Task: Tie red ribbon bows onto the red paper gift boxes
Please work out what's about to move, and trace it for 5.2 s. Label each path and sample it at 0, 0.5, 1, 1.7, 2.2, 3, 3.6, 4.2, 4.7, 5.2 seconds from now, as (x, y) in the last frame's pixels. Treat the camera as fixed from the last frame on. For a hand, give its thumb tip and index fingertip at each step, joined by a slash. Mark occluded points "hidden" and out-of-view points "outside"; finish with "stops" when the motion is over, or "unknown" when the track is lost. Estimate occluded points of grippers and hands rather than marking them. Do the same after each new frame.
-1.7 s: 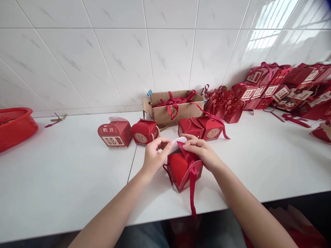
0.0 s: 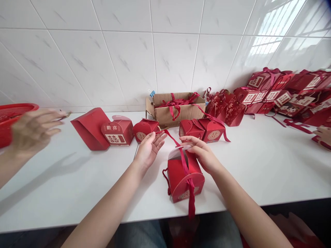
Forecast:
red gift box with red rope handles: (185, 178) (185, 177) (184, 166) (186, 168) (187, 174) (178, 157) (176, 158) (178, 157) stops
red satin ribbon: (185, 165) (186, 165) (181, 159) (182, 158) (188, 146) (177, 137) (177, 142) (177, 141) (180, 142) (181, 140)
left hand: (156, 133)/(157, 133) (155, 142)/(154, 149) (176, 192)/(177, 194) (131, 186)/(134, 187) (155, 114)/(155, 114) (166, 89)/(160, 82) (171, 85)/(165, 80) (166, 85)/(162, 87) (169, 84)/(163, 87) (167, 85)/(160, 85)
right hand: (187, 149)/(181, 140) (193, 140)/(195, 138) (201, 134)/(209, 135) (207, 132)/(209, 123) (220, 111)/(223, 92) (195, 96)/(191, 84) (205, 88)/(220, 55) (211, 80)/(213, 83) (210, 80)/(211, 86) (204, 82)/(207, 89)

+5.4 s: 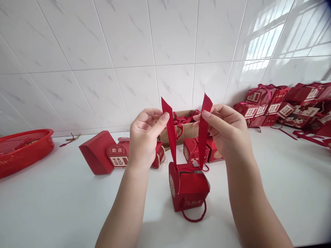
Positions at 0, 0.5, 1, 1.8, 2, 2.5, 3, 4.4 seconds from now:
red gift box with red rope handles: (189, 187) (190, 184) (188, 185) (183, 187) (181, 189) (181, 189) (192, 201) (193, 203)
red satin ribbon: (188, 168) (189, 135) (194, 140) (187, 139) (186, 141) (186, 140) (193, 132) (192, 161)
left hand: (170, 115)/(164, 115) (197, 124)/(187, 123) (194, 132)/(197, 135) (188, 124)/(188, 135) (192, 126)/(191, 138) (186, 127)/(187, 131) (180, 126)/(179, 128) (145, 153)/(142, 153)
right hand: (204, 112)/(208, 117) (191, 127)/(186, 128) (194, 119)/(187, 129) (194, 143)/(193, 150) (195, 148)/(192, 154) (196, 151)/(195, 157) (208, 127)/(203, 134) (230, 147)/(231, 157)

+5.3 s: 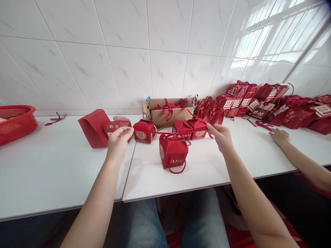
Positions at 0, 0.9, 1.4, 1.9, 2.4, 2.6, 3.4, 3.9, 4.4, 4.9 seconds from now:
red satin ribbon: (173, 134) (174, 138) (173, 142) (174, 143) (173, 143) (173, 143) (173, 139) (175, 135) (174, 134) (175, 137)
left hand: (135, 129)/(132, 129) (130, 135)/(128, 136) (122, 145)/(121, 147) (121, 150)/(119, 153) (139, 141)/(138, 138) (161, 136)/(157, 141) (170, 140)/(161, 142) (179, 129)/(175, 131) (173, 128)/(172, 132) (176, 131)/(173, 133)
right hand: (207, 125)/(207, 132) (211, 131)/(212, 138) (210, 140)/(213, 148) (210, 146)/(212, 153) (204, 136)/(202, 138) (187, 135)/(186, 136) (178, 134)/(177, 139) (177, 134)/(175, 130) (178, 133)/(178, 136) (176, 136)/(176, 138)

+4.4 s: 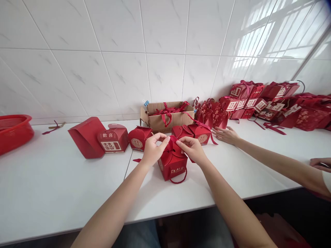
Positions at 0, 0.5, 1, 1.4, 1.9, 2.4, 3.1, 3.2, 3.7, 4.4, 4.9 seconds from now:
red gift box with red rope handles: (173, 164) (173, 164) (173, 163) (174, 164) (176, 158) (176, 158) (176, 159) (176, 158) (177, 159) (177, 161) (176, 162)
left hand: (170, 137)/(169, 141) (174, 140)/(170, 143) (166, 140)/(160, 141) (166, 151)/(160, 160) (166, 148)/(163, 156) (161, 145)/(165, 150) (166, 150)/(164, 149) (167, 147)/(166, 147) (185, 130)/(184, 136) (179, 150)/(175, 145) (173, 148)/(168, 139)
right hand: (176, 142)/(177, 146) (174, 146)/(175, 147) (173, 147)/(172, 147) (174, 147)/(174, 149) (176, 143)/(177, 146) (177, 142)/(179, 146) (178, 144)/(177, 148) (178, 145)/(177, 148) (177, 147)/(178, 153) (176, 146)/(176, 153) (176, 146)/(175, 152)

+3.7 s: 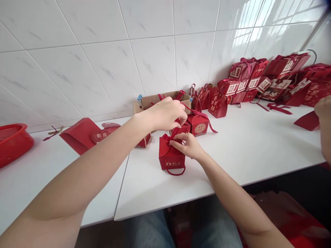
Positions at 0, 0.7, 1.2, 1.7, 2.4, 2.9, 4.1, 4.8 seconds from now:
red gift box with red rope handles: (172, 154) (172, 155) (171, 156) (171, 157) (171, 157) (171, 157) (170, 158) (167, 159)
red satin ribbon: (171, 137) (168, 139) (169, 140) (168, 139) (169, 139) (167, 141) (167, 142) (168, 144)
left hand: (177, 123)/(176, 128) (173, 144)/(169, 139) (167, 143)/(162, 134) (168, 143)/(162, 135) (169, 142)/(165, 142) (168, 142)/(166, 141) (169, 146)/(167, 146) (164, 145)/(164, 146)
right hand: (171, 141)/(173, 147) (170, 140)/(171, 147) (169, 140)/(169, 146) (168, 143)/(169, 147) (170, 140)/(176, 135) (169, 143)/(169, 141) (167, 144)/(166, 146) (178, 145)/(176, 140)

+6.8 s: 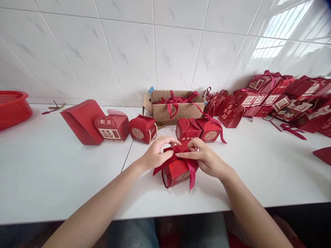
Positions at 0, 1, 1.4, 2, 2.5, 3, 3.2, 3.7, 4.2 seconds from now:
red satin ribbon: (176, 154) (175, 161) (176, 160) (179, 158) (178, 161) (174, 164) (174, 165) (177, 161) (180, 159)
left hand: (171, 151)/(180, 148) (173, 150)/(169, 153) (177, 154)/(173, 155) (179, 152)/(173, 157) (181, 152)/(171, 157) (180, 148)/(172, 155) (179, 147)/(174, 154) (177, 148)/(169, 154) (176, 150)/(177, 142)
right hand: (193, 153)/(176, 156) (188, 160)/(174, 168) (189, 159)/(175, 167) (187, 161)/(179, 155) (192, 161)/(177, 162) (191, 163)/(175, 168) (191, 163)/(175, 169) (191, 160)/(178, 159) (193, 153)/(187, 147)

